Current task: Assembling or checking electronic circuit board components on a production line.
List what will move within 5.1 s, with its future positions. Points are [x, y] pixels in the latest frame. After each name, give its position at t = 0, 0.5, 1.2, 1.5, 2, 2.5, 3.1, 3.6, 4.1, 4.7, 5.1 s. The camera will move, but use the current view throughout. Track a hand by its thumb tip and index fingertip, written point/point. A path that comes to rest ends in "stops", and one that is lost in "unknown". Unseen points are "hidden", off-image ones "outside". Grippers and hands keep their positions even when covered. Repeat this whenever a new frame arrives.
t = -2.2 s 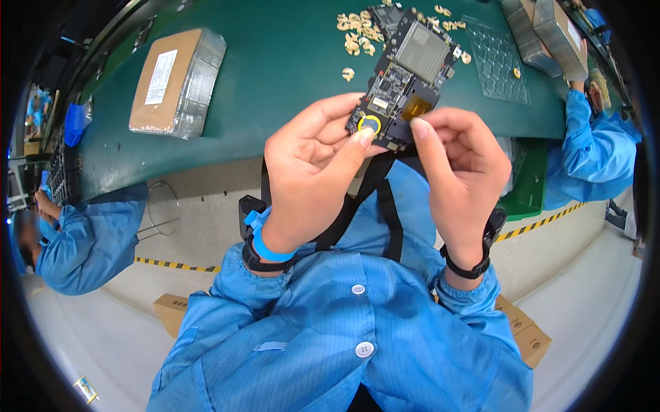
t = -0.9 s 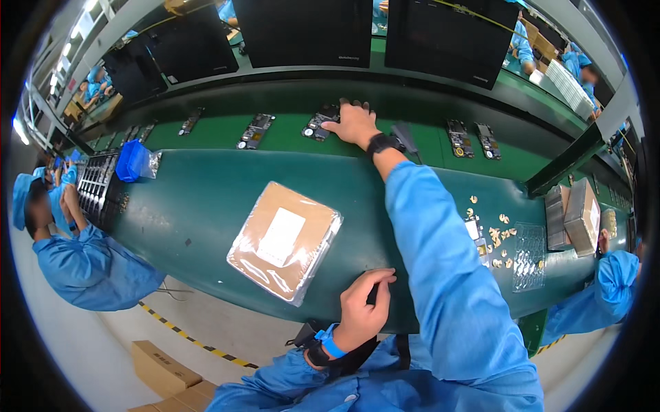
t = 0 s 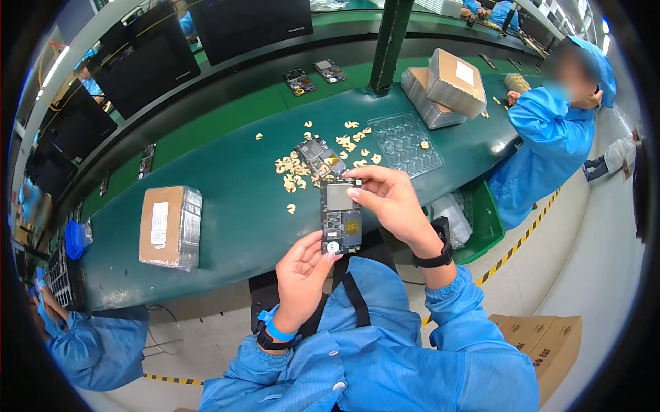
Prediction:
black circuit board with metal shield: [341, 215] [310, 219] [336, 218] [327, 222] [318, 220] [326, 216] [299, 225] [295, 227] [310, 219] [323, 228] [321, 227]
yellow-rimmed coin battery: [424, 144] [427, 146] [326, 246] [314, 250] [313, 253] [325, 251] [284, 245] [280, 245] [302, 239] [305, 251] [304, 252]
small beige adhesive backing paper: hidden hidden hidden hidden hidden hidden [401, 199] [360, 151] hidden hidden hidden
left hand: [327, 251]/[326, 230] [301, 252]/[290, 224] [323, 248]/[327, 241] [314, 251]/[318, 245] [295, 253]/[298, 251] [303, 243]/[306, 243] [275, 245]/[279, 240] [280, 248]/[282, 241] [302, 242]/[305, 235] [310, 254]/[317, 247] [309, 256]/[314, 248]
right hand: [349, 194]/[342, 177] [427, 148]/[428, 143] [338, 239]/[334, 233] [335, 246]/[333, 237] [320, 259]/[321, 250] [324, 259]/[330, 255] [406, 206]/[405, 206] [364, 151]/[370, 153] [319, 241]/[317, 229] [324, 254]/[324, 241] [322, 250]/[321, 244]

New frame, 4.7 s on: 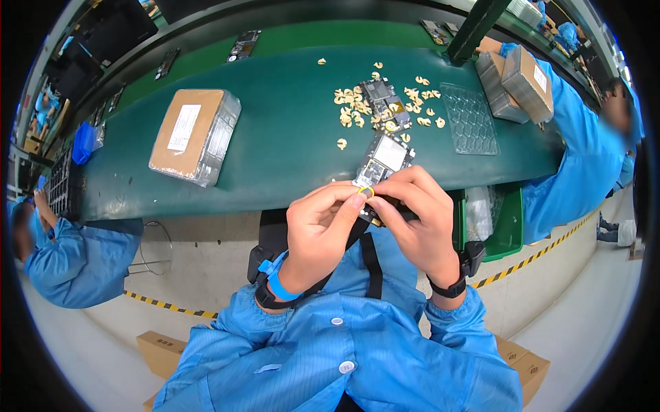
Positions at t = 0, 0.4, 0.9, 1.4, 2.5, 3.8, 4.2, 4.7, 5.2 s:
black circuit board with metal shield: [382, 173] [379, 172] [383, 165] [382, 167] [380, 163] [364, 158] [362, 159] [370, 150] [392, 23]
yellow-rimmed coin battery: [365, 193] [363, 194] [356, 200] [350, 200] [339, 192] [336, 186] [327, 190] [340, 177] [381, 33]
left hand: [360, 198]/[367, 192] [355, 200]/[363, 193] [339, 191]/[347, 162] [339, 193]/[351, 169] [338, 199]/[342, 164] [327, 184]/[330, 157] [319, 189]/[320, 158] [335, 180]/[334, 148] [305, 169]/[303, 147]
right hand: [373, 204]/[379, 188] [372, 198]/[374, 191] [369, 200]/[375, 196] [364, 197]/[368, 195] [357, 203]/[355, 190] [363, 197]/[353, 184] [355, 191]/[372, 163] [353, 179]/[367, 150] [385, 24]/[387, 4]

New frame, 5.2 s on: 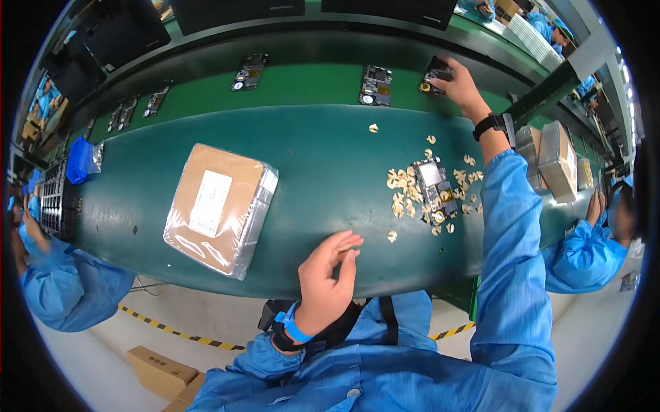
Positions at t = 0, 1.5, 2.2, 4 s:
black circuit board with metal shield: [436, 76] [493, 108] stops
black circuit board with metal shield: [375, 85] [320, 209] [308, 200] [330, 218]
black circuit board with metal shield: [435, 188] [427, 179] [417, 185] [416, 173]
left hand: [349, 253]/[348, 230] [331, 268]/[332, 251] [308, 239]/[310, 226] [390, 231]/[397, 200]
right hand: [432, 79]/[435, 55] [426, 214]/[449, 191] [513, 233]/[520, 221] [435, 201]/[437, 175]

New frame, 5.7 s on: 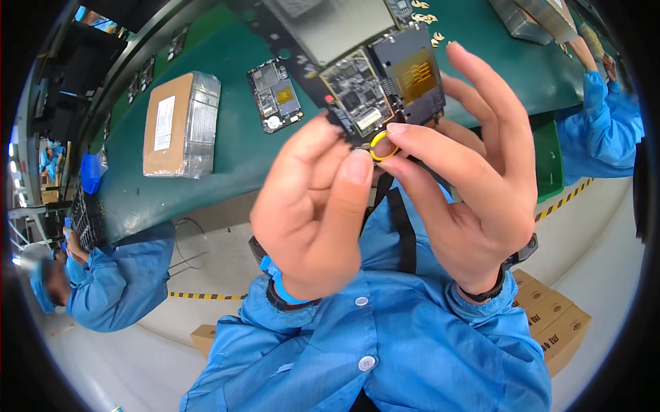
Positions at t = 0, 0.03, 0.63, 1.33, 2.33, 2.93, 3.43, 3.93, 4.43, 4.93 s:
black circuit board with metal shield: [361, 57] [362, 56] [369, 69] [368, 72] [378, 81] [352, 84] [384, 95] [388, 87] [389, 92] [383, 97]
yellow-rimmed coin battery: [385, 145] [386, 145] [380, 148] [379, 158] [388, 172] [420, 198] [428, 174] [391, 158] [391, 148] [385, 149]
left hand: [355, 165]/[333, 100] [355, 165]/[332, 103] [358, 168]/[332, 113] [355, 170]/[337, 115] [358, 180]/[348, 132] [347, 169]/[335, 117] [339, 168]/[330, 116] [344, 155]/[347, 108] [342, 146]/[337, 103] [344, 154]/[334, 109]
right hand: [395, 157]/[412, 124] [397, 153]/[415, 124] [392, 150]/[405, 133] [386, 165]/[401, 147] [390, 177]/[405, 164] [395, 199]/[415, 190] [407, 187]/[415, 164] [394, 162]/[393, 142] [390, 153]/[393, 137] [384, 152]/[385, 136]

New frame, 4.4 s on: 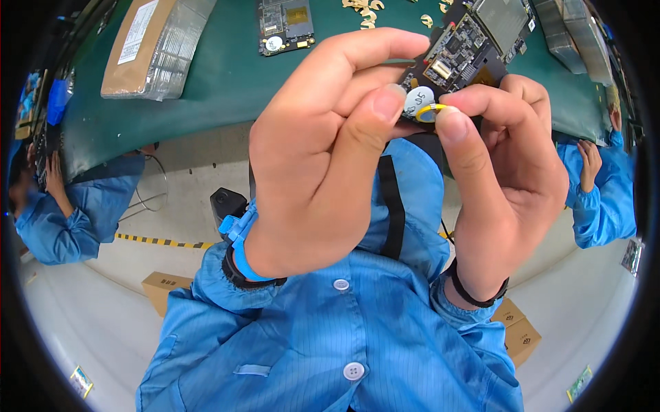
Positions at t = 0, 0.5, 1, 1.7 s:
yellow-rimmed coin battery: [431, 112] [422, 112] [418, 96] [413, 110]
left hand: [399, 85]/[389, 31] [405, 98]/[386, 35] [376, 107]/[370, 33] [360, 114]/[361, 21]
right hand: [445, 118]/[453, 99] [437, 114]/[443, 93] [420, 115]/[436, 89] [411, 132]/[437, 107]

